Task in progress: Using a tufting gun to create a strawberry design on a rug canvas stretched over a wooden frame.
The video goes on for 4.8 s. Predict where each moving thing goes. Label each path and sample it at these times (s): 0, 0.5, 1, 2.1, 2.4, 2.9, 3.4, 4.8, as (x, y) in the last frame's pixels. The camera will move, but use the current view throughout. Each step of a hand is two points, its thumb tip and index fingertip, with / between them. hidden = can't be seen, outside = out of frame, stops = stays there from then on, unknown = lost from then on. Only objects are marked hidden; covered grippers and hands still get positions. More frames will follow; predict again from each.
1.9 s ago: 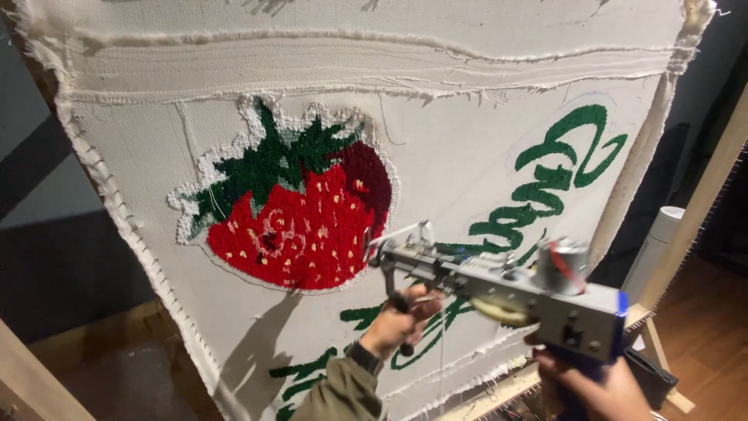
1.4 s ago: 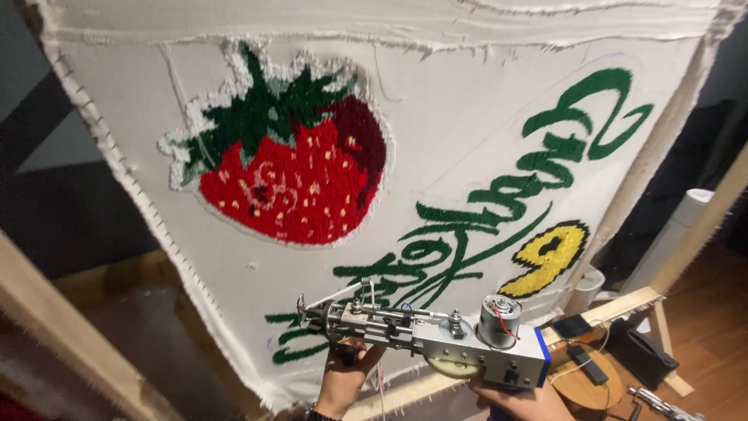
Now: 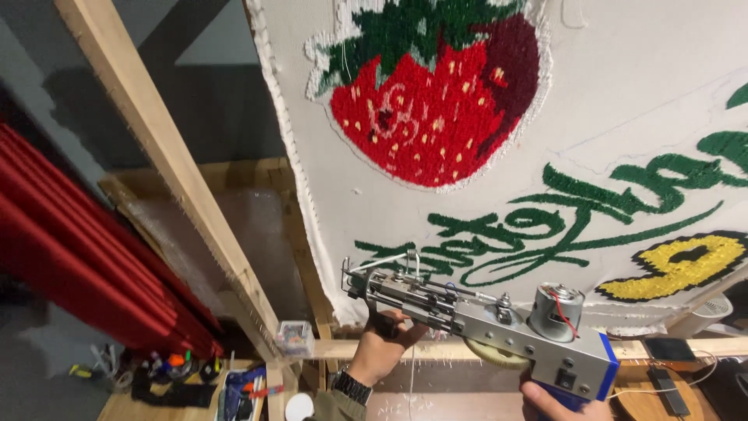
silver and blue tufting gun: (497, 333) (460, 295) (449, 266) (424, 184) (422, 187) (418, 185) (419, 171) (431, 187)
white yarn strand: (413, 374) (383, 316) (358, 270) (338, 217) (339, 218) (335, 215) (340, 207) (345, 219)
left hand: (419, 329)/(407, 324) (391, 280)/(368, 287) (380, 230)/(387, 227) (376, 166)/(371, 166) (376, 167)/(371, 167) (375, 169)/(362, 170) (385, 160)/(361, 165) (369, 170)/(384, 176)

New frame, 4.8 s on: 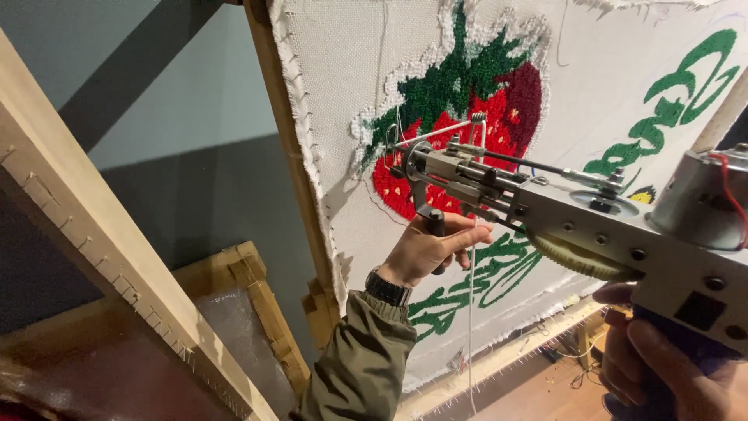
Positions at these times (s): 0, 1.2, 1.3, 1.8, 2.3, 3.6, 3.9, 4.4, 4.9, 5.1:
silver and blue tufting gun: (596, 230) (572, 222) (569, 220) (539, 208) (536, 199) (582, 222) (568, 218) (534, 211) (539, 197) (541, 198)
white yarn strand: (471, 295) (470, 295) (468, 293) (454, 281) (468, 268) (475, 294) (467, 292) (458, 279) (468, 265) (463, 268)
left hand: (484, 233)/(492, 234) (478, 235)/(480, 232) (476, 233)/(476, 233) (460, 213)/(464, 216) (457, 204)/(455, 199) (484, 234)/(482, 236) (481, 230)/(473, 235) (463, 215)/(466, 217) (459, 205)/(457, 202) (456, 207)/(457, 206)
right hand: (638, 326)/(600, 292) (599, 306)/(576, 290) (594, 303)/(574, 289) (556, 284)/(543, 282) (557, 278)/(542, 276) (610, 307)/(583, 287) (596, 300)/(574, 290) (556, 288)/(541, 281) (553, 275)/(540, 273) (554, 274)/(540, 268)

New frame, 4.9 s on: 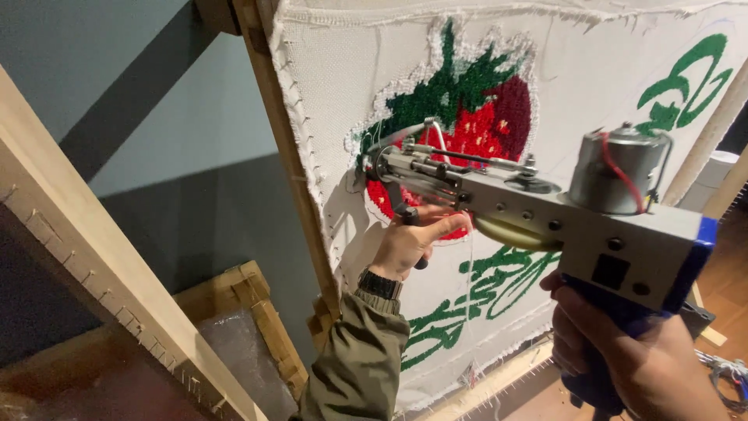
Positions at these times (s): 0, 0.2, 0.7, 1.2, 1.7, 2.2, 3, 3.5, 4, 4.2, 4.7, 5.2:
silver and blue tufting gun: (538, 213) (540, 214) (610, 240) (638, 243) (659, 235) (652, 228) (648, 241) (654, 244) (603, 247) (607, 245) (589, 228) (578, 216)
white yarn strand: (470, 283) (466, 286) (485, 305) (517, 311) (536, 305) (537, 300) (540, 311) (545, 314) (508, 325) (503, 329) (497, 314) (490, 307)
left hand: (457, 222)/(455, 219) (455, 225)/(456, 223) (489, 241)/(495, 238) (407, 207)/(390, 190) (370, 176)/(373, 170) (398, 185)/(382, 172) (406, 211)/(385, 205) (425, 239)/(428, 251) (502, 270)/(502, 263) (504, 278)/(502, 283) (494, 253)/(489, 247) (486, 239)/(483, 234)
right hand: (557, 293)/(544, 291) (558, 292)/(543, 285) (661, 339)/(617, 298) (698, 336)/(642, 296) (715, 324)/(660, 295) (715, 324)/(714, 327) (702, 321)/(650, 293) (707, 324)/(656, 296) (665, 321)/(621, 305) (664, 320)/(623, 305) (643, 308)/(603, 290) (625, 296)/(588, 279)

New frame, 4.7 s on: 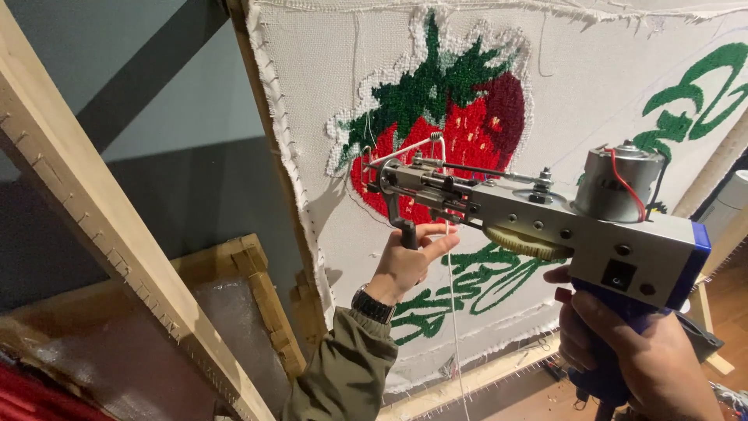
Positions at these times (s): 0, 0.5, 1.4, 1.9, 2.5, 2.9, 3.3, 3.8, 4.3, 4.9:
silver and blue tufting gun: (542, 220) (532, 207) (516, 213) (509, 206) (496, 208) (509, 204) (552, 218) (544, 221) (526, 212) (517, 217)
white yarn strand: (452, 295) (446, 288) (437, 279) (433, 272) (427, 264) (438, 265) (436, 282) (441, 293) (426, 286) (430, 280)
left hand: (455, 237)/(455, 232) (449, 224)/(450, 219) (440, 218)/(438, 209) (433, 211)/(432, 212) (429, 206)/(427, 206) (429, 209)/(434, 204) (450, 230)/(459, 232) (450, 238)/(459, 239) (443, 236)/(449, 233) (441, 227)/(448, 225)
right hand: (574, 297)/(547, 279) (556, 283)/(531, 266) (531, 280)/(517, 271) (520, 272)/(504, 260) (501, 273)/(491, 275) (516, 273)/(500, 264) (576, 300)/(546, 277) (564, 303)/(538, 287) (539, 287)/(521, 277) (522, 289)/(510, 274)

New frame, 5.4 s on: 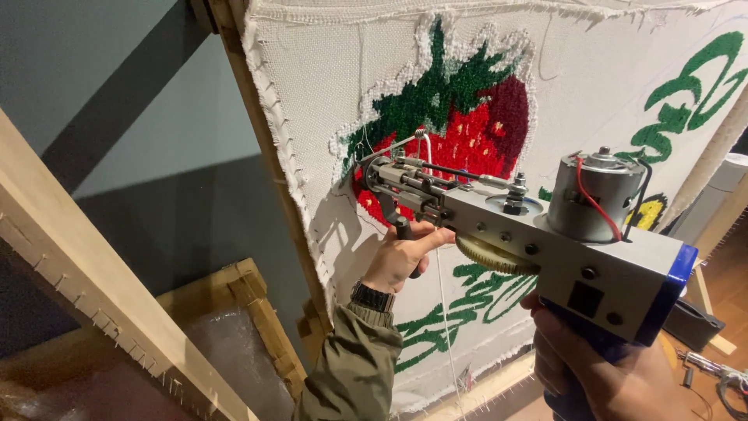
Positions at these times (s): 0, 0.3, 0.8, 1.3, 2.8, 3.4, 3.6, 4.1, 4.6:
silver and blue tufting gun: (520, 240) (517, 229) (579, 244) (609, 289) (409, 378) (384, 330) (411, 335) (431, 350) (485, 343)
white yarn strand: (443, 298) (446, 288) (464, 306) (491, 357) outside outside (604, 380) outside outside
left hand: (449, 233)/(443, 246) (445, 223)/(443, 219) (467, 242)/(477, 246) (477, 301)/(486, 307) outside (372, 385)/(364, 385) (395, 381)/(390, 391) (405, 389)/(404, 419) (440, 375)/(444, 386)
right hand: (537, 313)/(524, 306) (540, 301)/(528, 300) (606, 331)/(577, 305) (681, 375)/(609, 344) outside outside unknown

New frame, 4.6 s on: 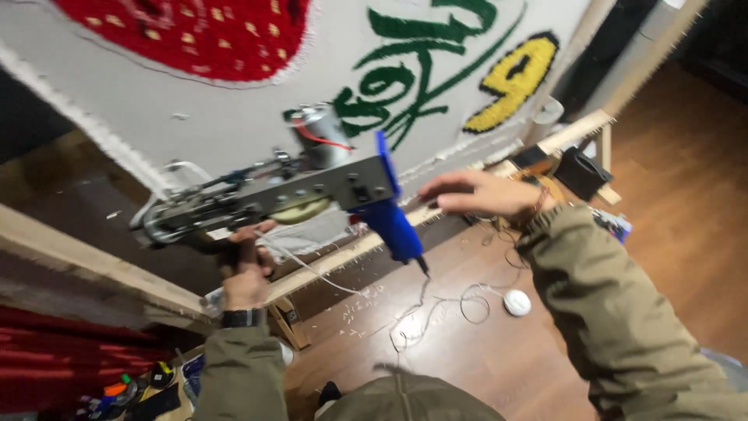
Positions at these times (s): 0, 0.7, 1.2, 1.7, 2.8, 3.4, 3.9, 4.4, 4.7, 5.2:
silver and blue tufting gun: (304, 193) (350, 169) (310, 157) (224, 131) (150, 87) (149, 81) (144, 78) (143, 81) (140, 75) (147, 75)
white yarn strand: (321, 277) (306, 281) (266, 264) (152, 229) (101, 188) (102, 186) (100, 184) (96, 187) (98, 185) (101, 183)
left hand: (250, 223)/(253, 233) (280, 218)/(285, 221) (240, 197)/(252, 189) (170, 148)/(173, 132) (101, 100)/(115, 78) (105, 105)/(115, 81) (100, 104)/(109, 76) stops
right hand: (437, 202)/(422, 194) (384, 202)/(395, 210) (350, 196)/(345, 202) (227, 194)/(240, 194) (133, 174)/(148, 154) (133, 172)/(150, 151) (134, 166)/(147, 150) (130, 169)/(148, 150) (128, 164)/(144, 151) (137, 165)/(150, 146)

